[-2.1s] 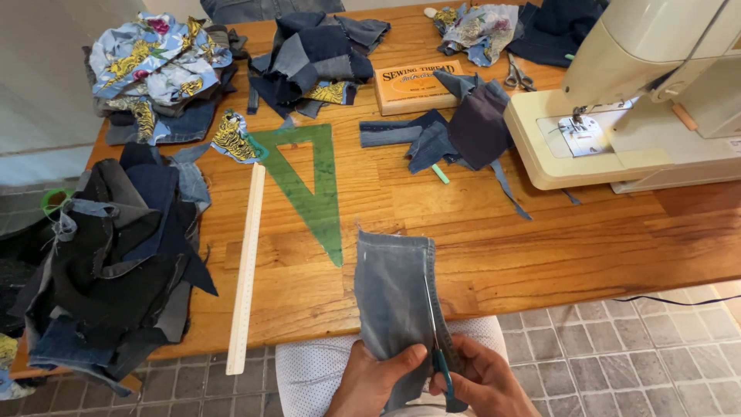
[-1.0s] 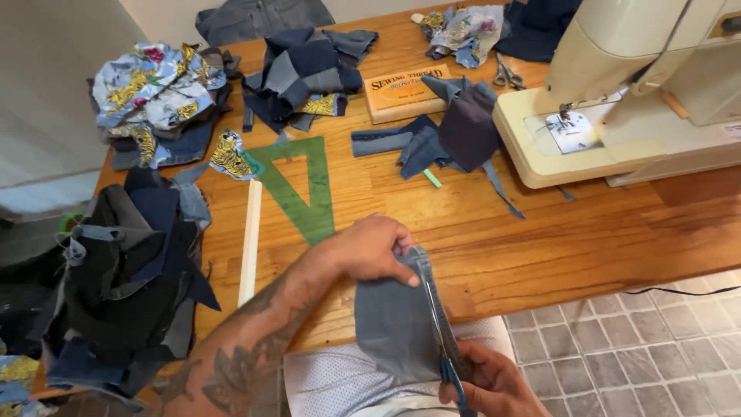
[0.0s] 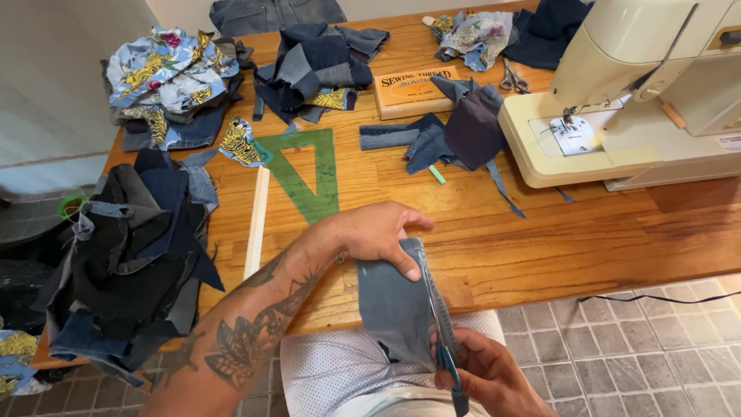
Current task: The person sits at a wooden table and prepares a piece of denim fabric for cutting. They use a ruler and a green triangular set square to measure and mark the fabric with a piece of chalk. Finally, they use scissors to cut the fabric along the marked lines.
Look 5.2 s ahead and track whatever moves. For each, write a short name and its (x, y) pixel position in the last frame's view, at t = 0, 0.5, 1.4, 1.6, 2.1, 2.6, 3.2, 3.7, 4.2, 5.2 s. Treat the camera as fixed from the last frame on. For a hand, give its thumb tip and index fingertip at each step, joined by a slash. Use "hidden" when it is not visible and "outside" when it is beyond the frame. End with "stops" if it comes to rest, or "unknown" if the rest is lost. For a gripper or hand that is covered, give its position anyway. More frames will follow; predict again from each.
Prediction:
gray-blue denim panel: (394, 303) (398, 299) (405, 303) (411, 297) (411, 285) (413, 280) (414, 271) (404, 259) (414, 259) (403, 254)
blue-handled scissors: (442, 342) (444, 331) (452, 320) (456, 315) (456, 274) (457, 253) (450, 216) (500, 185) (511, 198) (514, 191)
long white ruler: (257, 229) (257, 229) (257, 229) (257, 229) (257, 229) (257, 229) (257, 229) (257, 229) (257, 229) (293, 163)
narrow denim seam strip: hidden hidden hidden hidden hidden hidden (464, 287) (503, 272) (562, 289) (567, 253)
left hand: (415, 279)/(434, 222) (423, 283)/(442, 216) (434, 295)/(458, 222) (437, 270)/(449, 221) (443, 238)/(449, 194) (445, 227)/(448, 180) (432, 198)/(435, 152) (395, 173)/(390, 157) (414, 296)/(419, 202) (277, 226)/(277, 222)
right hand: (444, 375)/(431, 341) (445, 367)/(435, 335) (447, 356)/(440, 321) (452, 352)/(444, 318) (453, 319)/(442, 286) (454, 293)/(443, 262) (443, 247)/(439, 224) (511, 221)/(502, 195) (550, 229)/(543, 227) (461, 176)/(452, 166)

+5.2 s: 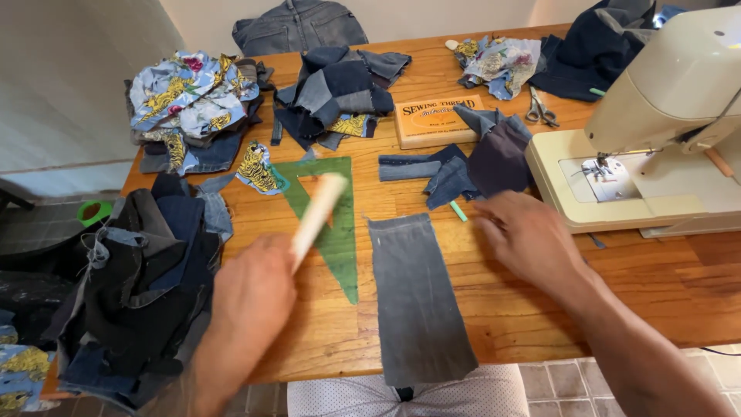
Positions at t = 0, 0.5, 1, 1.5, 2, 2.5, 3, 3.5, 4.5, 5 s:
gray-blue denim panel: (417, 299) (417, 299) (417, 299) (417, 299) (417, 299) (417, 299) (416, 316) (423, 293) (412, 285) (417, 294)
long white ruler: (308, 229) (346, 221) (338, 225) (339, 223) (336, 223) (251, 208) (230, 251) stops
green triangular set square: (330, 220) (330, 220) (330, 220) (330, 220) (330, 220) (330, 220) (328, 216) (323, 290) (471, 275) (536, 295)
narrow denim seam strip: (592, 313) (595, 293) stops
tiny light blue triangular denim scrap: (309, 155) (309, 155) (309, 155) (309, 155) (309, 155) (309, 155) (309, 155) (298, 222) (289, 243) (289, 243)
left hand: (287, 265)/(287, 259) (358, 226)/(362, 228) (362, 228)/(363, 230) (362, 227)/(360, 230) (362, 227)/(361, 230) (249, 232)/(242, 228) (306, 254)/(304, 223) (347, 379)/(359, 331) (474, 383)/(439, 325) (401, 367)/(398, 339)
right hand: (480, 221)/(472, 209) (442, 220)/(433, 208) (441, 220)/(436, 218) (441, 221)/(436, 221) (440, 221)/(436, 220) (460, 201)/(449, 193) (390, 254)/(387, 249) (418, 266)/(413, 235) (494, 260)/(514, 202) (581, 256)/(579, 237)

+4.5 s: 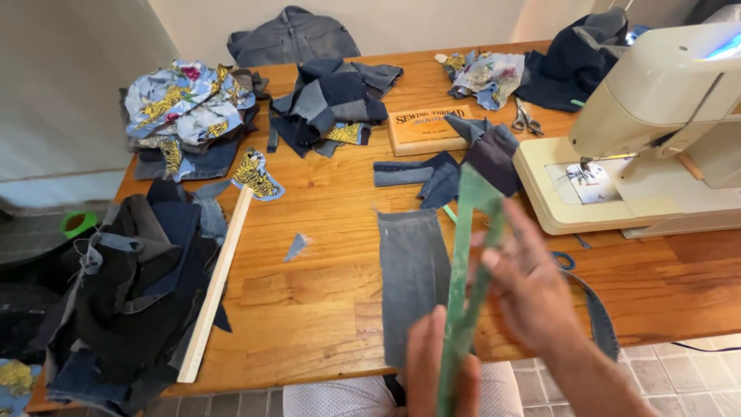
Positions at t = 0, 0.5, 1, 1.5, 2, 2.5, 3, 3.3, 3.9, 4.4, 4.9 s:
gray-blue denim panel: (413, 281) (416, 296) (390, 283) (383, 283) (383, 283) (383, 283) (383, 283) (383, 283) (383, 283) (383, 283) (377, 295)
green triangular set square: (468, 272) (529, 292) (471, 321) (397, 284) (409, 278) (409, 267) (408, 265) (402, 265) (384, 263) (389, 261) (379, 269)
left hand: (475, 373)/(440, 319) (402, 366)/(398, 340) (362, 287)/(379, 282) (326, 263)/(337, 264) (337, 272)/(349, 260) (343, 317)/(338, 257) (341, 316)/(336, 259) (342, 318)/(331, 262) (331, 310)/(315, 289) (327, 336)/(318, 314) (331, 364)/(317, 342)
right hand: (489, 259)/(506, 205) (570, 254)/(567, 237) (532, 330)/(534, 308) (438, 370)/(444, 341) (431, 380)/(435, 350) (434, 381)/(438, 350) (431, 381)/(437, 347) (438, 379)/(442, 348) (437, 375)/(441, 345) (437, 375)/(443, 346) (463, 365)/(446, 345)

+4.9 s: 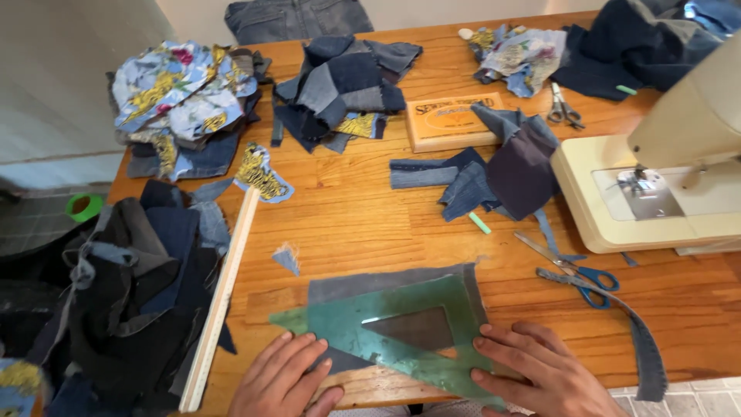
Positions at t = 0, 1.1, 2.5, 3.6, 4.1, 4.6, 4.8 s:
left hand: (344, 390)/(329, 365) (333, 375)/(318, 342) (339, 344)/(326, 296) (338, 346)/(326, 339) (340, 347)/(329, 345) (341, 347)/(324, 345) (339, 342)/(324, 349)
right hand: (494, 403)/(474, 377) (479, 410)/(473, 374) (478, 413)/(475, 376) (456, 370)/(450, 340) (370, 282)/(348, 239) (472, 357)/(473, 307) (473, 353)/(471, 307)

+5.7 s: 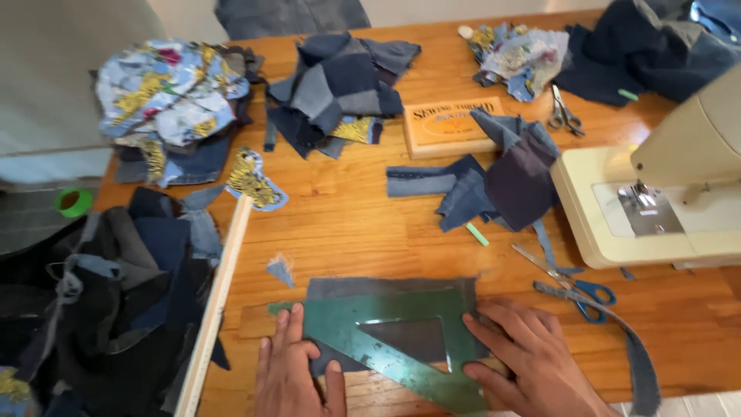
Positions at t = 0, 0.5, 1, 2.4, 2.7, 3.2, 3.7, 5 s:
light green chalk stick: (477, 234) (477, 234) (477, 234) (317, 297) (361, 293) (455, 285) (467, 278) hidden
left hand: (334, 360)/(319, 366) (333, 361)/(319, 363) (422, 370)/(400, 312) (424, 377)/(399, 317) (426, 377)/(399, 316) (425, 376)/(400, 316) (442, 367)/(406, 312) (451, 374)/(417, 307)
right hand: (470, 370)/(470, 322) (475, 370)/(469, 319) (473, 354)/(470, 318) (314, 291)/(318, 295) (363, 279)/(362, 288) (464, 288)/(453, 281) (473, 281)/(469, 279) (429, 277)/(437, 284)

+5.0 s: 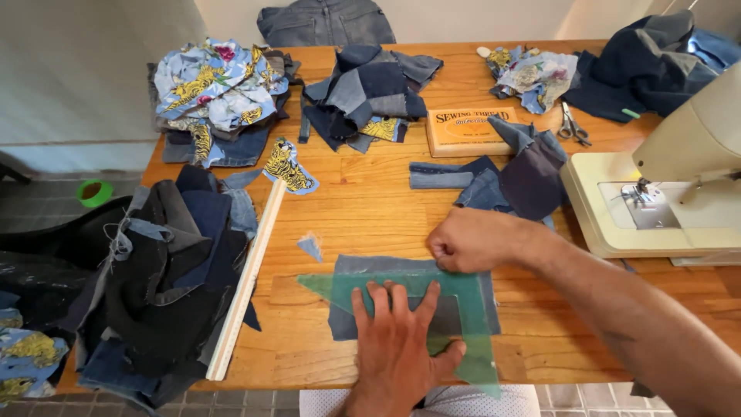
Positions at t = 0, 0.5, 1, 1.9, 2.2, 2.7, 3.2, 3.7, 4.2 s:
light green chalk stick: hidden hidden hidden (448, 263) (429, 262) (488, 258) (482, 262) (382, 267) (360, 220)
right hand: (445, 257)/(453, 263) (424, 259)/(435, 259) (327, 267)/(338, 263) (450, 263)/(443, 263) (431, 255)/(425, 259) (485, 249)/(478, 259) (481, 251)/(474, 262) (376, 254)/(370, 266) (360, 219)/(362, 220)

